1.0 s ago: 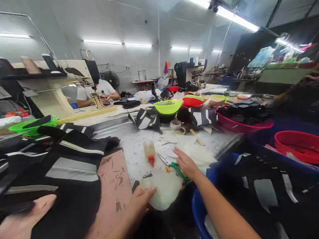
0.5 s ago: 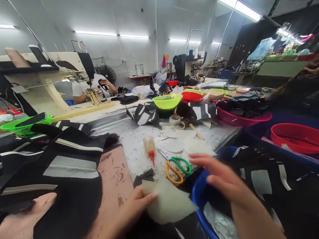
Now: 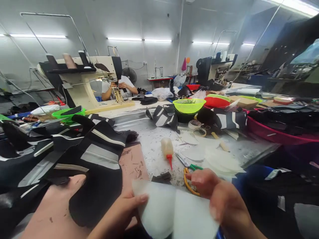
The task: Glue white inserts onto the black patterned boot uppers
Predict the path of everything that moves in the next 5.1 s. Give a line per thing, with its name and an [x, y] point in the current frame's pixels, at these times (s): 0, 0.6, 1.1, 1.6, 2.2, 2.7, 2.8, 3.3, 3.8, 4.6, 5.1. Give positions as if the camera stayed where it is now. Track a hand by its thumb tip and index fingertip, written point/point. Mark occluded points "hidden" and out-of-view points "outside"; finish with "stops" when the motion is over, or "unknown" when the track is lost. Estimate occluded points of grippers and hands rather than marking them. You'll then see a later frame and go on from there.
white half-round insert: [156, 209] [117, 186] [120, 220] [120, 194] [172, 167] [178, 157] [178, 158] [181, 157] stops
white half-round insert: [194, 216] hidden hidden [203, 158] [196, 180] stops
white half-round insert: hidden hidden hidden hidden hidden hidden hidden [213, 150] [229, 149] [226, 185] [224, 238]
left hand: [144, 194]/[148, 195] [109, 197]/[112, 199] [112, 217]/[115, 231] [106, 201]/[100, 221] [164, 154]/[163, 148] [186, 143]/[187, 142] [188, 144]/[188, 144] [216, 158]/[210, 156] [226, 148]/[221, 154] [227, 199]/[218, 207] [199, 214]/[195, 228]
right hand: [231, 217]/[224, 223] [132, 168]/[127, 159] [111, 231]/[119, 216] [211, 165]/[212, 167] [218, 174]/[213, 166] [206, 141]/[205, 141] [204, 141]/[204, 141] [208, 139]/[206, 140] [232, 154]/[224, 151] [222, 204]/[224, 204] [230, 207]/[227, 207]

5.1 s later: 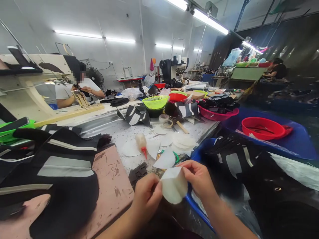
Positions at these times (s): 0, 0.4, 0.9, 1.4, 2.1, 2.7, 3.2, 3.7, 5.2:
glue bottle with red nozzle: [142, 143] [142, 143] [142, 143] [142, 143] [142, 143] [142, 143] [145, 150] [138, 151] [127, 154]
black striped boot upper: [62, 169] [62, 169] [62, 169] [79, 178] [84, 179] [83, 181] [65, 221] [58, 229] [67, 217]
white half-round insert: [172, 188] [120, 216] outside [57, 232] [68, 232] [72, 235] outside stops
pale translucent insert sheet: [181, 181] [179, 147] [157, 161] hidden hidden hidden hidden hidden hidden
right hand: [180, 170]/[179, 171] [187, 147]/[186, 148] [108, 226]/[115, 215] [87, 209]/[97, 209] [94, 208]/[100, 209] [104, 180]/[102, 175] [139, 144]/[146, 143] [139, 147]/[138, 148] [120, 156]/[131, 151]

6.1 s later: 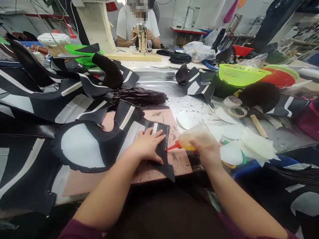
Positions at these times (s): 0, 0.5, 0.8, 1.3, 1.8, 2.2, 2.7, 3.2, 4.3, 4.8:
glue bottle with red nozzle: [193, 138] [199, 150] [207, 154] [222, 145] [226, 149] [215, 145] [173, 117] [173, 119] [196, 156] [203, 139]
black striped boot upper: [121, 139] [122, 142] [123, 140] [129, 140] [109, 154] [119, 159] [118, 158] [120, 157] [123, 154] [121, 154]
white half-round insert: [81, 147] [81, 147] [81, 147] [88, 140] [108, 133] [122, 127] [136, 122] stops
left hand: [163, 163]/[165, 136] [164, 163]/[166, 136] [163, 163]/[166, 136] [147, 160]/[149, 148] [144, 161]/[139, 147] [158, 165]/[156, 148] [161, 165]/[150, 141] [161, 166]/[150, 141] [162, 174]/[152, 140] [161, 168]/[151, 140]
right hand: [190, 139]/[194, 137] [193, 155]/[200, 144] [199, 162]/[205, 144] [232, 147]/[217, 142] [240, 149]/[219, 140] [225, 145]/[211, 137] [170, 119]/[175, 113] [169, 122]/[174, 115] [195, 164]/[196, 152] unknown

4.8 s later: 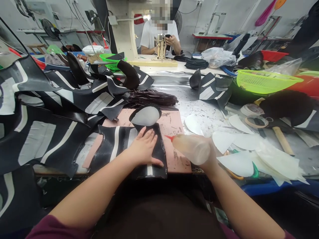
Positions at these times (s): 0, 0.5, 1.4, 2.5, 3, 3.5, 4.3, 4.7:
glue bottle with red nozzle: [206, 142] [216, 128] [207, 99] [212, 104] stops
black striped boot upper: [130, 145] [141, 132] [133, 91] stops
black striped boot upper: hidden hidden hidden outside outside hidden [150, 122] [152, 124]
white half-round insert: [146, 116] [118, 84] [111, 86] stops
white half-round insert: [194, 124] [194, 124] [194, 124] hidden hidden hidden [148, 159] [148, 163]
left hand: [161, 161]/[156, 136] [139, 100]/[146, 100] [154, 115]/[159, 113] unknown

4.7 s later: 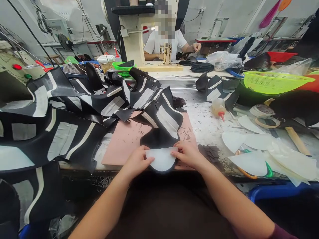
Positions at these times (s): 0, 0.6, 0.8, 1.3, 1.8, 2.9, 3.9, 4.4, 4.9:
glue bottle with red nozzle: [218, 108] [218, 108] [218, 108] [216, 108] hidden [204, 116] [211, 139] [221, 146] [239, 147]
black striped boot upper: [163, 123] [163, 123] [163, 123] [149, 145] [146, 142] [146, 137] [146, 136] [146, 136] [148, 139]
white half-round insert: [161, 159] [161, 159] [162, 161] [113, 139] [120, 142] stops
left hand: [153, 157]/[151, 161] [159, 165]/[163, 155] [164, 171]/[165, 155] [138, 146]/[139, 140] [169, 151]/[171, 141] [169, 150]/[180, 141] [171, 152]/[177, 144] [174, 155]/[178, 144] [172, 154]/[165, 150]
right hand: [172, 152]/[175, 155] [165, 164]/[160, 152] [165, 165]/[160, 154] [220, 100]/[225, 102] unknown

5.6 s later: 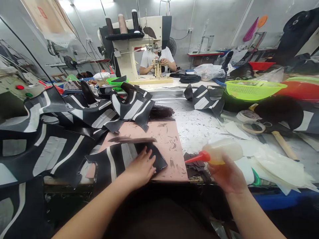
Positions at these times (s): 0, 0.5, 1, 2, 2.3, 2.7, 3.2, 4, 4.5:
glue bottle with red nozzle: [221, 152] [193, 138] [188, 138] [178, 137] [185, 148] [192, 163] [184, 156] [186, 121] [186, 121]
black striped boot upper: [127, 158] [128, 159] [128, 161] [129, 158] [129, 158] [129, 158] [129, 158] [128, 161] [119, 158]
white half-round insert: [127, 139] [139, 130] [139, 130] [139, 130] [139, 130] [139, 130] [139, 130] hidden hidden
left hand: [153, 169]/[154, 159] [159, 176]/[155, 151] [159, 178]/[154, 152] [159, 176]/[153, 152] [160, 176]/[153, 152] [159, 180]/[154, 152] [160, 180]/[154, 153] [154, 195]/[151, 160] unknown
right hand: [222, 152]/[215, 148] [191, 138]/[193, 135] unknown

